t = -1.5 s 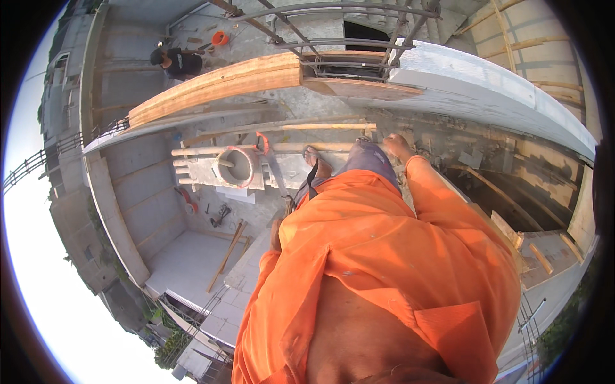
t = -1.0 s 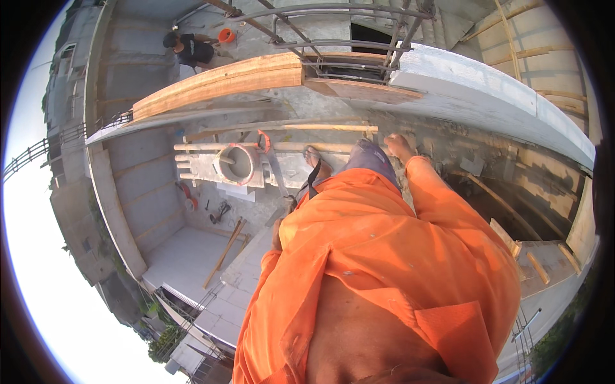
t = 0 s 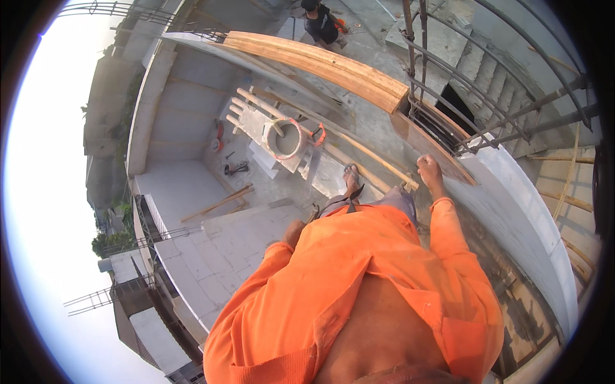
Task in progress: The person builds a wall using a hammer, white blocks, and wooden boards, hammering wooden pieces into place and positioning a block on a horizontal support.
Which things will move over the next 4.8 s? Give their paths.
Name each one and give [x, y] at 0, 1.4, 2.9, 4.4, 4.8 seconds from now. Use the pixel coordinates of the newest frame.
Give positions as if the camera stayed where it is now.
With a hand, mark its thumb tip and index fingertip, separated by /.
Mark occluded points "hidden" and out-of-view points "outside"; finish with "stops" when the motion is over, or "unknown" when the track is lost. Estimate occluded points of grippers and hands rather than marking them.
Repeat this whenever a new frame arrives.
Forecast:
claw hammer with wooden handle: [313, 213] [286, 179] [289, 76] [268, 189] [275, 166]
left hand: [312, 232]/[309, 227] [276, 181]/[276, 187] [277, 69]/[274, 69] [261, 191]/[258, 194] [270, 170]/[269, 171]
right hand: [419, 158]/[419, 161] [365, 79]/[375, 60] [366, 82]/[377, 70] [356, 79]/[372, 71] [355, 75]/[370, 63]

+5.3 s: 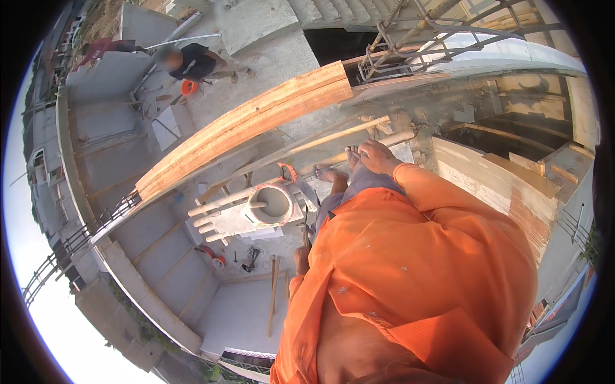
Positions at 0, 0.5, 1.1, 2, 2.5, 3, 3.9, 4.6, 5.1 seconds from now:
claw hammer with wooden handle: [306, 236] hidden hidden [245, 123] [241, 123] [240, 129] stops
left hand: [310, 249]/[307, 254] [297, 232]/[297, 236] [272, 203]/[267, 204] [235, 133]/[233, 124] [221, 133]/[218, 126] [281, 220]/[279, 219] [330, 251]/[332, 251] [273, 230]/[271, 227] [170, 214]/[152, 213]
right hand: [363, 158]/[361, 152] [382, 135]/[383, 136] [405, 159]/[403, 158] [399, 206]/[400, 206] [402, 201]/[400, 200] [396, 154]/[398, 147] [409, 63]/[420, 55] [406, 88]/[413, 72] [396, 156]/[394, 154]

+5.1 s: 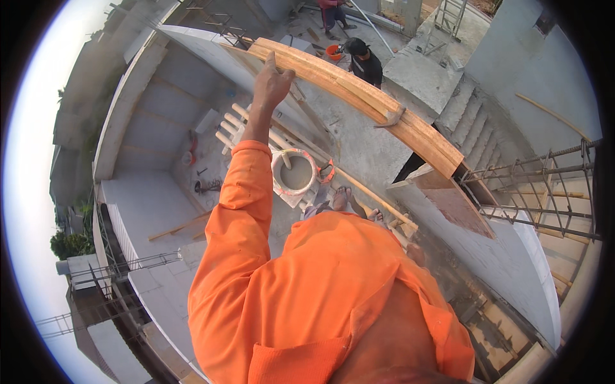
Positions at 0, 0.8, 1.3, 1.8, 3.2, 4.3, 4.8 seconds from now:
left hand: [292, 76]/[278, 58] [299, 219]/[296, 222] [300, 216]/[300, 219] [307, 213]/[305, 214] stops
right hand: [409, 245]/[407, 244] [423, 207]/[421, 208] [422, 226]/[420, 227] [425, 218]/[423, 221] [419, 222]/[417, 222] stops

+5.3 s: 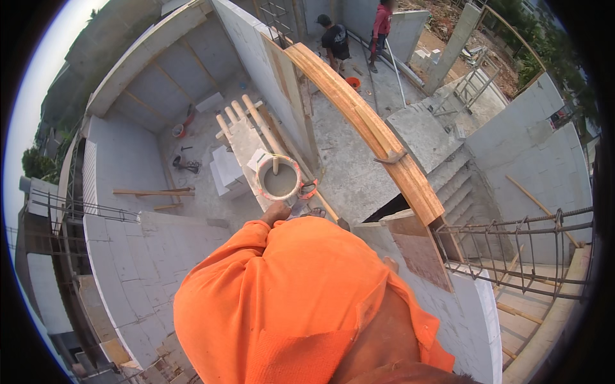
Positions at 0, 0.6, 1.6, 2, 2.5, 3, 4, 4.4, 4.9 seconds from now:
left hand: [285, 214]/[283, 214] [284, 215]/[282, 216] [285, 216]/[283, 213] [288, 216]/[286, 214] [287, 213]/[284, 213] [289, 211]/[285, 211] [288, 210]/[284, 211] [283, 165]/[279, 156] [295, 85]/[287, 78]
right hand: [384, 258]/[383, 257] [382, 258]/[381, 257] [380, 259]/[381, 257] [383, 258]/[382, 258] [382, 257]/[381, 256] [382, 258]/[380, 257] [381, 259]/[377, 259] [384, 262]/[382, 262] [376, 268]/[374, 267]

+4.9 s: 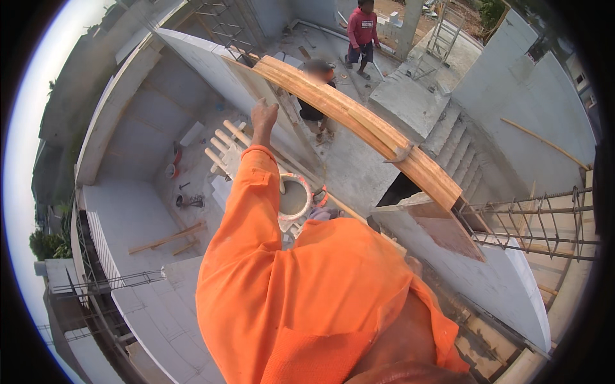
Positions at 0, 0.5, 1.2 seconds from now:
left hand: [274, 106]/[262, 101] [281, 85]/[275, 84] [311, 82]/[310, 80]
right hand: [408, 258]/[405, 257] [399, 263]/[398, 264] [425, 196]/[429, 191]

